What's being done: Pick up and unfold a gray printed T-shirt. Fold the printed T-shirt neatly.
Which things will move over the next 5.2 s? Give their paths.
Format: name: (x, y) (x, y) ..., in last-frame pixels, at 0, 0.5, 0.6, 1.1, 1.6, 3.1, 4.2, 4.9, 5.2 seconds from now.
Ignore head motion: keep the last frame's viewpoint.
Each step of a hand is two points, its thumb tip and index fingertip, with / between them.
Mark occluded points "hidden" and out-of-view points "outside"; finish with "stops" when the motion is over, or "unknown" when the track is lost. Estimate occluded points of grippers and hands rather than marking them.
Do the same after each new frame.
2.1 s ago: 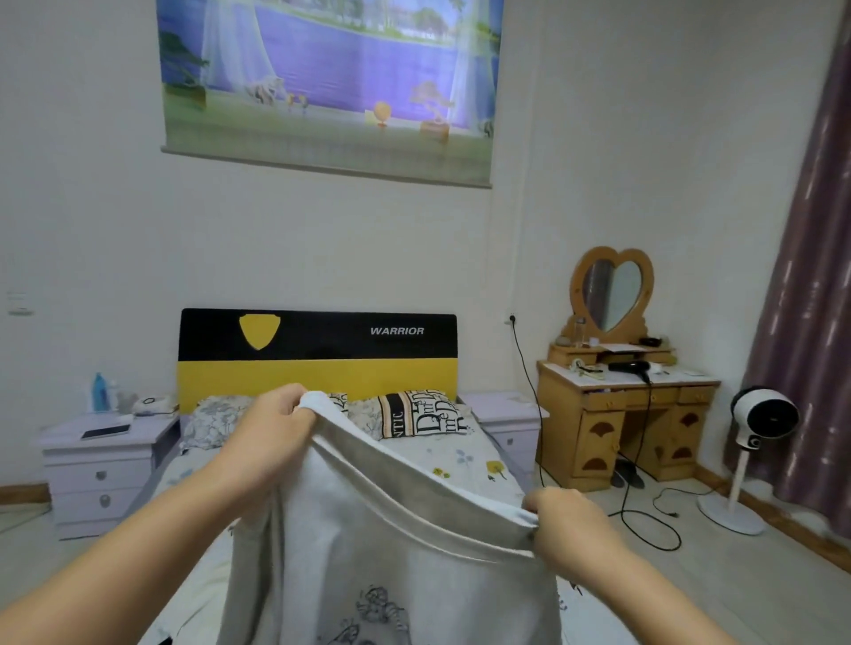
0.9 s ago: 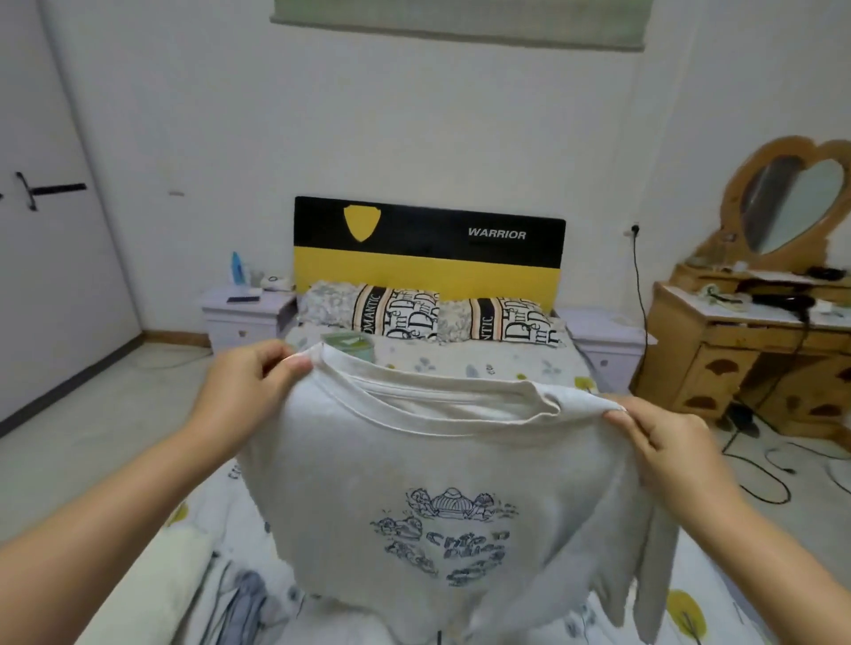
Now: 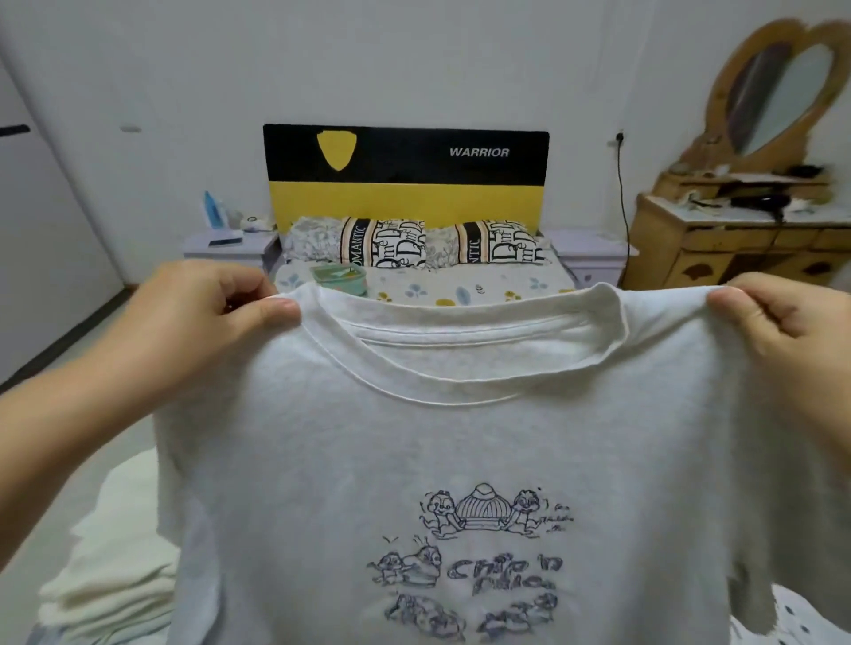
gray printed T-shirt: (465, 545) (465, 488) (463, 485) (454, 518) (450, 512) (439, 518) (447, 531) (434, 522) (422, 526)
left hand: (302, 303)/(283, 328) (395, 400)/(376, 400) (400, 404)/(382, 404) (401, 448)/(394, 448) (379, 419)/(374, 424) (354, 451)/(336, 461) (376, 546)/(370, 513) (365, 551)/(365, 541) (323, 547)/(317, 541)
right hand: (702, 282)/(695, 321) (543, 386)/(547, 405) (531, 389)/(535, 407) (504, 435)/(506, 442) (507, 412)/(510, 417) (414, 488)/(413, 462) (406, 502)/(408, 487) (393, 465)/(395, 465) (359, 452)/(361, 453)

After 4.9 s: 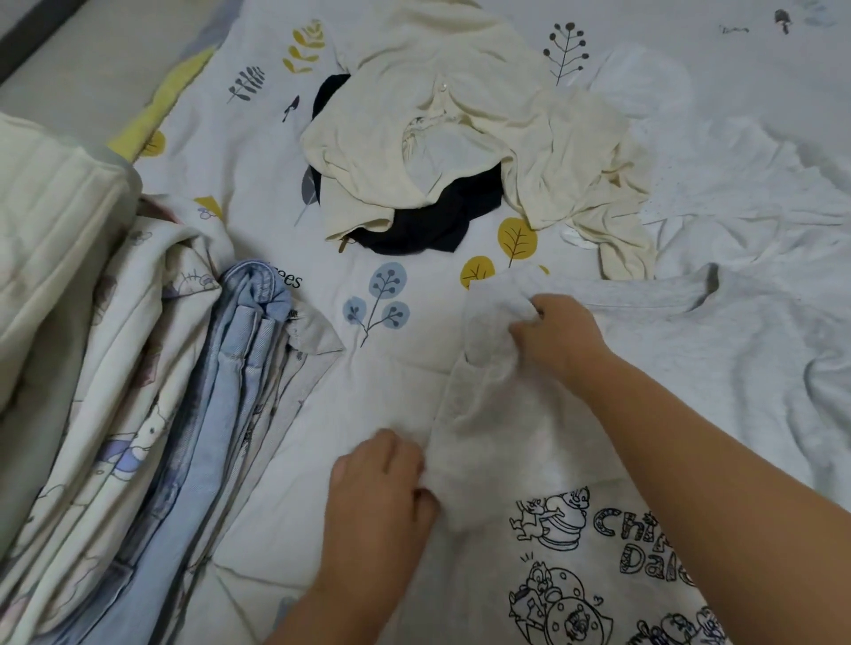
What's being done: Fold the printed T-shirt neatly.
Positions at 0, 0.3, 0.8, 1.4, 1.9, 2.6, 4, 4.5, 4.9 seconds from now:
gray printed T-shirt: (598, 512) (561, 501) (580, 519) (596, 540) (593, 519) (802, 570) (650, 527) (647, 527) (632, 540)
left hand: (414, 500)/(419, 491) (329, 455)/(317, 445) (409, 475)/(415, 457) (567, 462)/(568, 441) (749, 510)/(775, 447) outside (850, 341)/outside (715, 360)/(730, 329) (696, 458)/(707, 395)
right hand: (512, 320)/(521, 327) (444, 273)/(448, 272) (518, 362)/(519, 298) (640, 461)/(614, 432) outside outside outside (806, 500)/outside (738, 490)/(772, 437)

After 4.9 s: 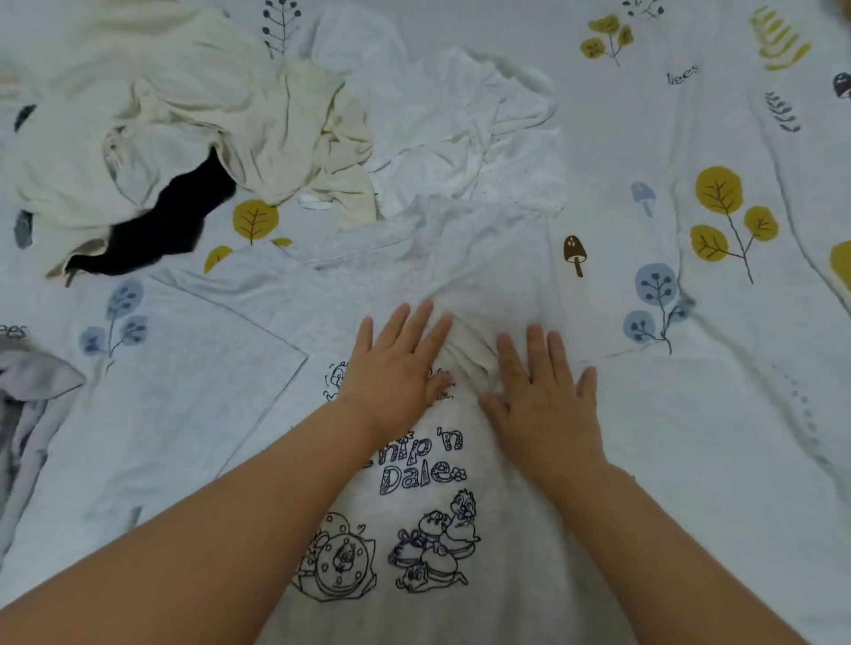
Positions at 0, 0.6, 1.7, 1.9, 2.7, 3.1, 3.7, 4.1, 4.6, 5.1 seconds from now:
gray printed T-shirt: (406, 459) (373, 543) (330, 476) (357, 429) (352, 385) (368, 372) (357, 371) (362, 411) (360, 459) (364, 451)
left hand: (449, 366)/(446, 307) (212, 635)/(220, 570) (60, 501)/(54, 459) (148, 487)/(143, 406) (61, 267)/(89, 271) (109, 266)/(118, 282) (154, 457)/(119, 462) (52, 502)/(68, 525) (267, 510)/(259, 446) (248, 516)/(236, 485)
right hand: (481, 381)/(505, 325) (583, 580)/(620, 509) (635, 476)/(662, 435) (573, 494)/(558, 404) (558, 231)/(548, 223) (589, 210)/(587, 231) (564, 395)/(588, 420) (644, 435)/(680, 485) (440, 487)/(465, 419) (606, 495)/(654, 456)

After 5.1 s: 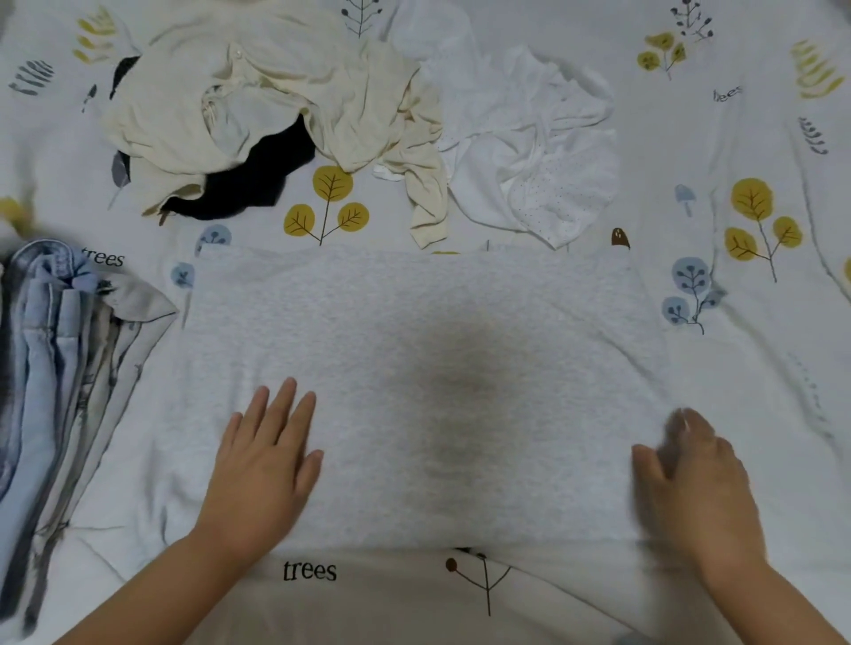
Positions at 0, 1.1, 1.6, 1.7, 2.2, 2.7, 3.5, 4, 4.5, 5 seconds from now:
gray printed T-shirt: (425, 396) (357, 401) (360, 401) (355, 398) (349, 399) (343, 396) (349, 320) (360, 326) (338, 340) (52, 275)
left hand: (330, 437)/(305, 418) (128, 426)/(163, 424) (297, 337)/(284, 302) (259, 313)/(259, 324) (228, 432)/(191, 423) (187, 485)/(152, 414) (179, 243)/(199, 254) (263, 279)/(205, 280) (146, 285)/(151, 281) unknown
right hand: (637, 451)/(680, 422) (160, 508)/(181, 468) (372, 437)/(347, 415) (386, 435)/(361, 414) (387, 442)/(418, 386) (402, 489)/(383, 423) (409, 259)/(415, 284) (380, 297)/(405, 297) (341, 241)/(348, 249) outside

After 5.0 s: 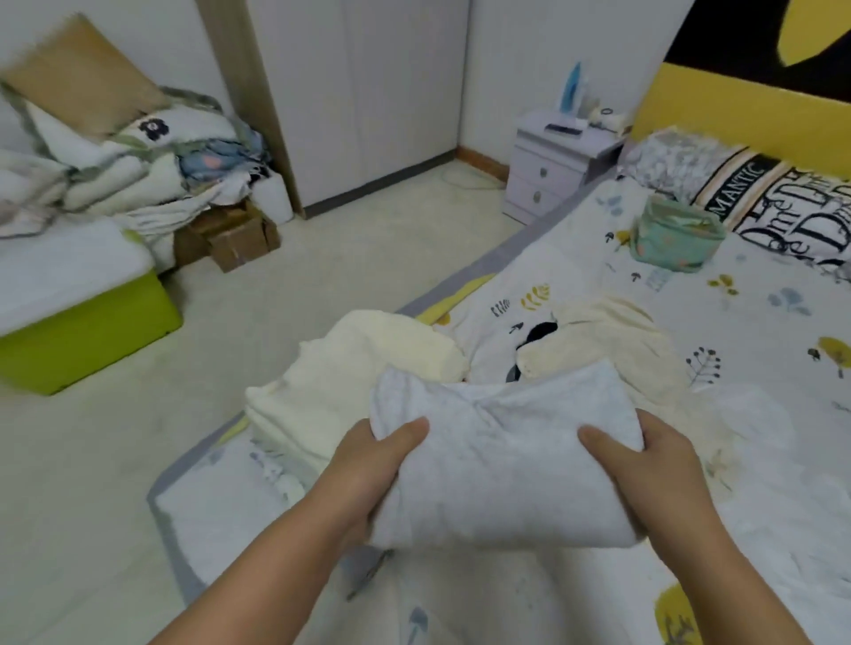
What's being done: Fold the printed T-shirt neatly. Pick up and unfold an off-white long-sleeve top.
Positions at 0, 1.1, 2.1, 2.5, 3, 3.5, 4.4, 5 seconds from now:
gray printed T-shirt: (505, 463) (383, 414) (371, 367) stops
off-white long-sleeve top: (618, 348) (618, 348) (618, 348) (618, 348) (618, 348) (607, 383) (755, 454) outside
left hand: (425, 414)/(417, 410) (316, 388)/(294, 404) (561, 499)/(545, 519) (770, 618)/(761, 629) (680, 530)/(686, 531) (563, 424)/(591, 404) outside unknown
right hand: (580, 427)/(588, 423) (400, 336)/(419, 314) (705, 620)/(692, 583) outside outside (682, 537)/(684, 497) outside unknown

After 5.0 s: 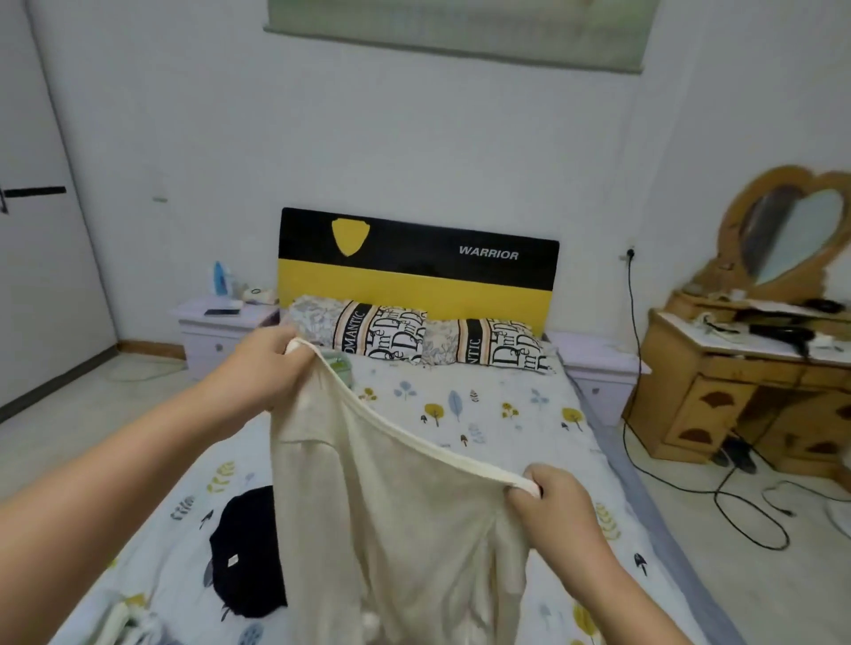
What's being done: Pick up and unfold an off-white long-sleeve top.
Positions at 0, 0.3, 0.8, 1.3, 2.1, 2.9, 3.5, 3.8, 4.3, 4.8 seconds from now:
off-white long-sleeve top: (399, 539) (413, 530) (425, 515) (417, 519) (418, 560) outside outside outside outside outside
left hand: (303, 343)/(300, 365) (377, 388)/(375, 404) (407, 319)/(423, 354) (476, 445)/(486, 459) (205, 321)/(199, 355) (257, 523)/(237, 543) (123, 608)/outside (255, 533)/(225, 575) outside (346, 558)/(330, 584)
right hand: (516, 488)/(530, 499) (496, 425)/(503, 435) (435, 416)/(452, 414) (477, 390)/(429, 385) (654, 424)/(636, 448) (636, 545)/(658, 592) outside (604, 600)/(615, 640) (497, 636)/outside (482, 577)/(485, 591)

